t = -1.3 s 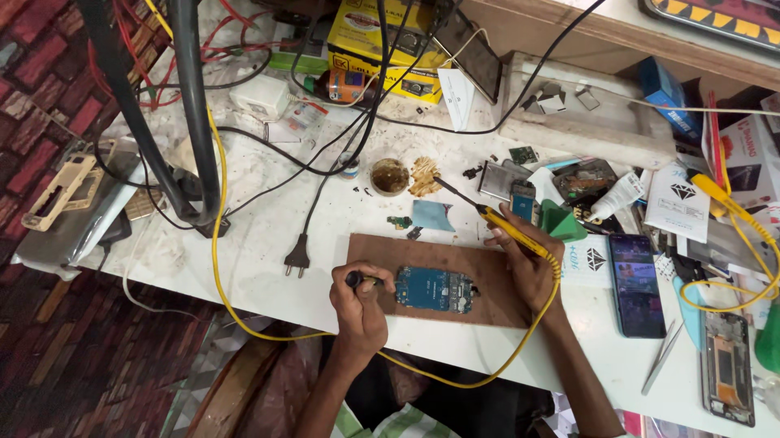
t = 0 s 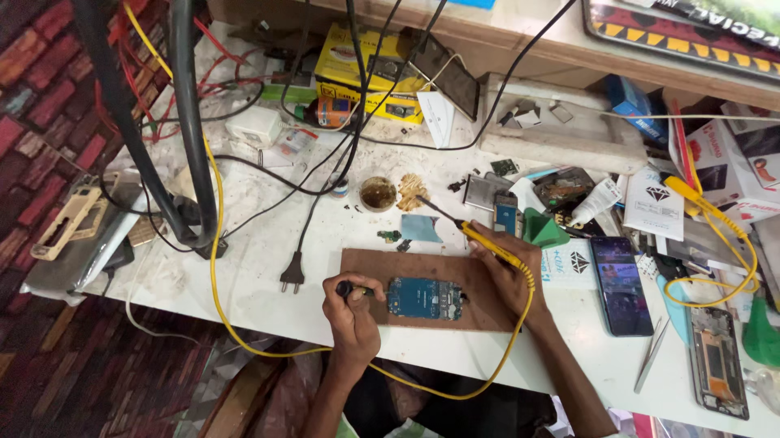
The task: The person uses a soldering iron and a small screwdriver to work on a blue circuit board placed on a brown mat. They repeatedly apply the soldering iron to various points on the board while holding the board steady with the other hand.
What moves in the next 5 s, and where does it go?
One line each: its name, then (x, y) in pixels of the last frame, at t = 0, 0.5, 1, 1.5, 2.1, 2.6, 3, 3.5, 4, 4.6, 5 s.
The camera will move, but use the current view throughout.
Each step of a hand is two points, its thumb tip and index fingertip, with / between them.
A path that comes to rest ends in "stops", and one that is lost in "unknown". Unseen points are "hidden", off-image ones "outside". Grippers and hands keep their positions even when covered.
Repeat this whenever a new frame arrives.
yellow soldering iron: (474, 234) (474, 238) (472, 240) (473, 238) (476, 230) (486, 228) (553, 316) (568, 369) (537, 368) (532, 376) (549, 377)
right hand: (472, 246)/(472, 224) (471, 252)/(466, 230) (476, 249)/(473, 229) (480, 247)/(475, 227) (479, 240)/(475, 221) (493, 232)/(485, 221) (579, 315)/(563, 334) (594, 372)/(573, 380) (563, 367)/(550, 374) (558, 374)/(550, 384) (575, 384)/(557, 388)

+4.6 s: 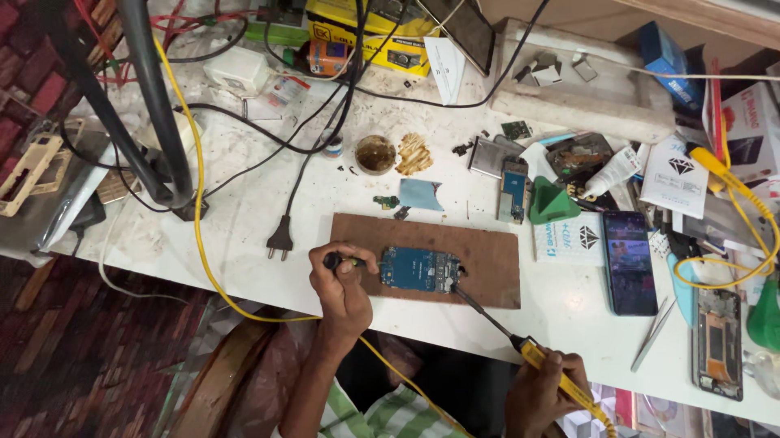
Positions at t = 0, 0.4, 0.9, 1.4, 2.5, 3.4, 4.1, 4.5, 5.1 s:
yellow soldering iron: (531, 353) (550, 357) (537, 354) (534, 353) (478, 366) (513, 376) (504, 376) (495, 370) (484, 364)
small black and green screwdriver: (341, 260) (342, 261) (343, 260) (343, 259) (355, 265) (363, 265) stops
left hand: (347, 261)/(351, 250) (348, 263)/(354, 251) (351, 260)/(353, 249) (350, 259)/(355, 247) (361, 262)/(361, 252) (374, 261)/(368, 253) stops
right hand: (559, 353)/(549, 362) (577, 366)/(557, 368) (564, 361)/(545, 360) (563, 356)/(544, 360) (500, 373)/(495, 386) (533, 381)/(529, 379) (524, 389)/(499, 399) (497, 371)/(503, 376) (487, 376)/(497, 374)

